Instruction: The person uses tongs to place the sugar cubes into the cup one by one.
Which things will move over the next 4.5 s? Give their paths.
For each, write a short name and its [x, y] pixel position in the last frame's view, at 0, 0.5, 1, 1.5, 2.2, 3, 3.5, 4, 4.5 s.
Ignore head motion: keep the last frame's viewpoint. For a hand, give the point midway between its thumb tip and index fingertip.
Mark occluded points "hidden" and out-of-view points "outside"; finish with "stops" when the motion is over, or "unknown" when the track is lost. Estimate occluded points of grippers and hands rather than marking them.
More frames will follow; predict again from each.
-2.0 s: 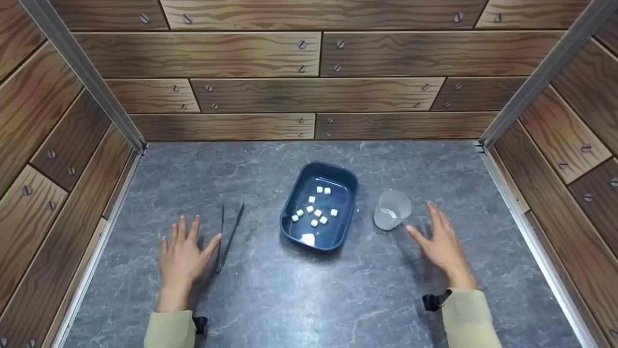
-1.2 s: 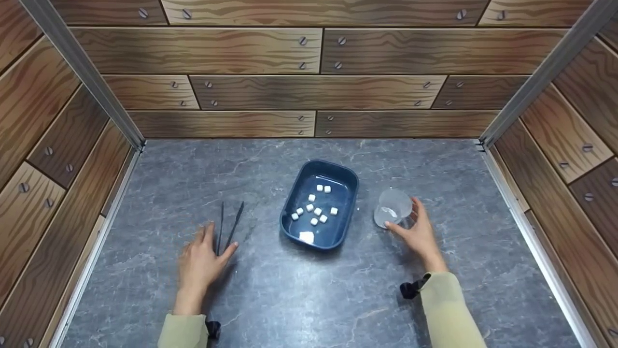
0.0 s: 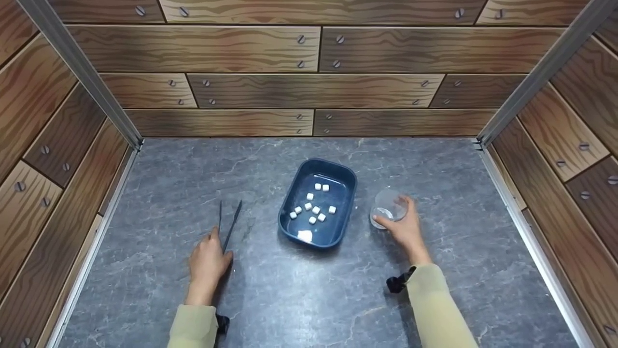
black tongs: [224, 234] [223, 234] [221, 233] [218, 232] [218, 232] [228, 220] [242, 215] [268, 220] [290, 225]
left hand: [236, 242] [233, 250] [230, 250] [228, 242] [228, 239] [238, 228] [250, 224] [273, 230] [289, 241]

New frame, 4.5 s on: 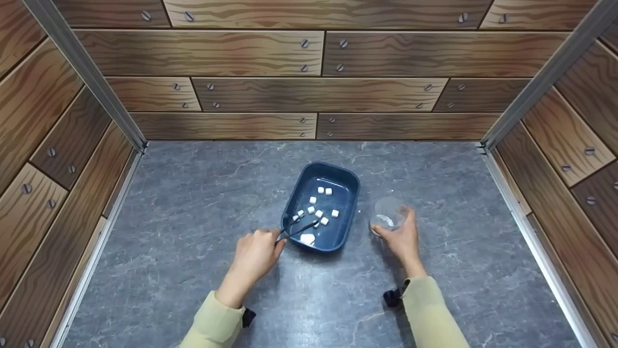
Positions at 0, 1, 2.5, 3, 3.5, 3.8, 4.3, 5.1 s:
black tongs: [293, 228] [297, 231] [297, 230] [295, 224] [317, 223] [340, 225] [360, 226] [315, 218]
white sugar cube: [316, 224] [316, 224] [315, 220] [314, 210] [339, 207] [362, 212] [383, 214] [381, 220]
left hand: [292, 245] [297, 244] [296, 242] [295, 240] [316, 239] [336, 239] [356, 238] [317, 227]

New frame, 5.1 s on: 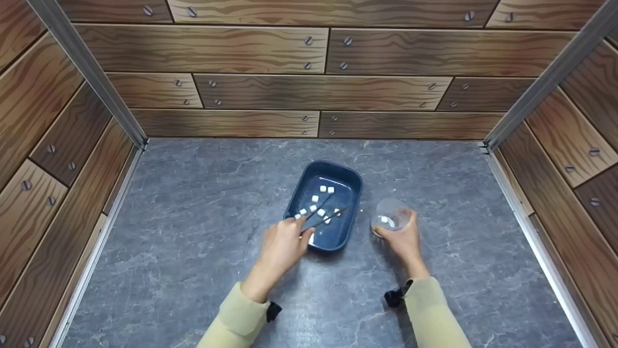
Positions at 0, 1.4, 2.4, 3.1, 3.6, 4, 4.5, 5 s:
black tongs: [318, 217] [291, 225] [295, 226] [296, 227] [297, 228] [296, 229] [298, 227] [301, 225]
white sugar cube: [297, 217] [297, 217] [297, 217] [304, 220] [306, 222] [307, 223] [311, 219] [319, 213]
left hand: [320, 227] [290, 237] [295, 235] [294, 237] [293, 237] [293, 239] [295, 239] [300, 239]

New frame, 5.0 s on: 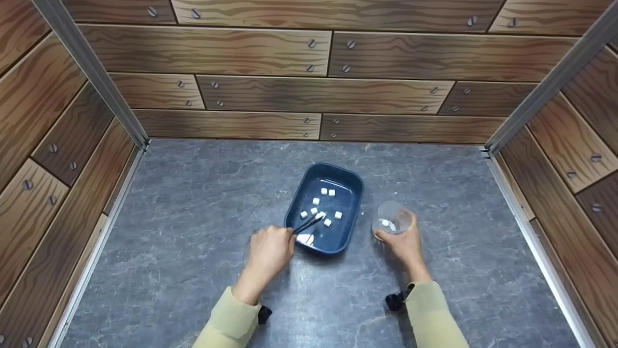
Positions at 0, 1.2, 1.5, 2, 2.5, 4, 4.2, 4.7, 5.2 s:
black tongs: [302, 227] [346, 225] [356, 226] [367, 222] [358, 218] [302, 223] stops
white sugar cube: [320, 216] [368, 211] [379, 211] [389, 212] [385, 218] stops
left hand: [301, 242] [343, 239] [353, 238] [365, 234] [353, 230] [304, 238] [301, 238] [297, 237] [295, 238]

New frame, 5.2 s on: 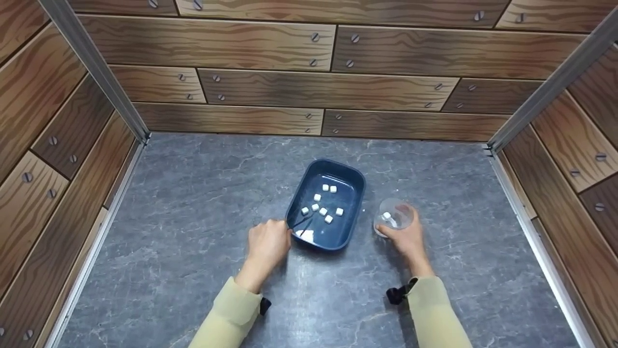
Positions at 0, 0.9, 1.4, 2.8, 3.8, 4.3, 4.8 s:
black tongs: [298, 220] [298, 220] [298, 221] [299, 221] [305, 217] [331, 215] [359, 218]
white sugar cube: [304, 210] [304, 210] [307, 212] [310, 212] [322, 201] [351, 200] [380, 205]
left hand: [296, 234] [296, 231] [296, 232] [296, 235] [306, 230] [329, 230] [355, 232]

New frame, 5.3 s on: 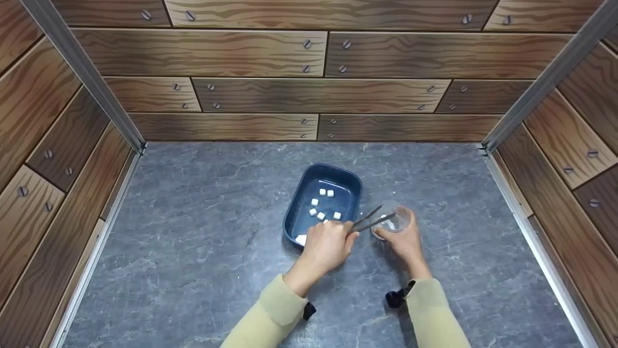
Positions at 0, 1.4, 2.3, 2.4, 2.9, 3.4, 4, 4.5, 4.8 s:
black tongs: [364, 223] [303, 223] [302, 222] stops
left hand: [361, 235] [304, 238] [300, 236] [300, 236] [300, 235] [299, 237] [299, 235] stops

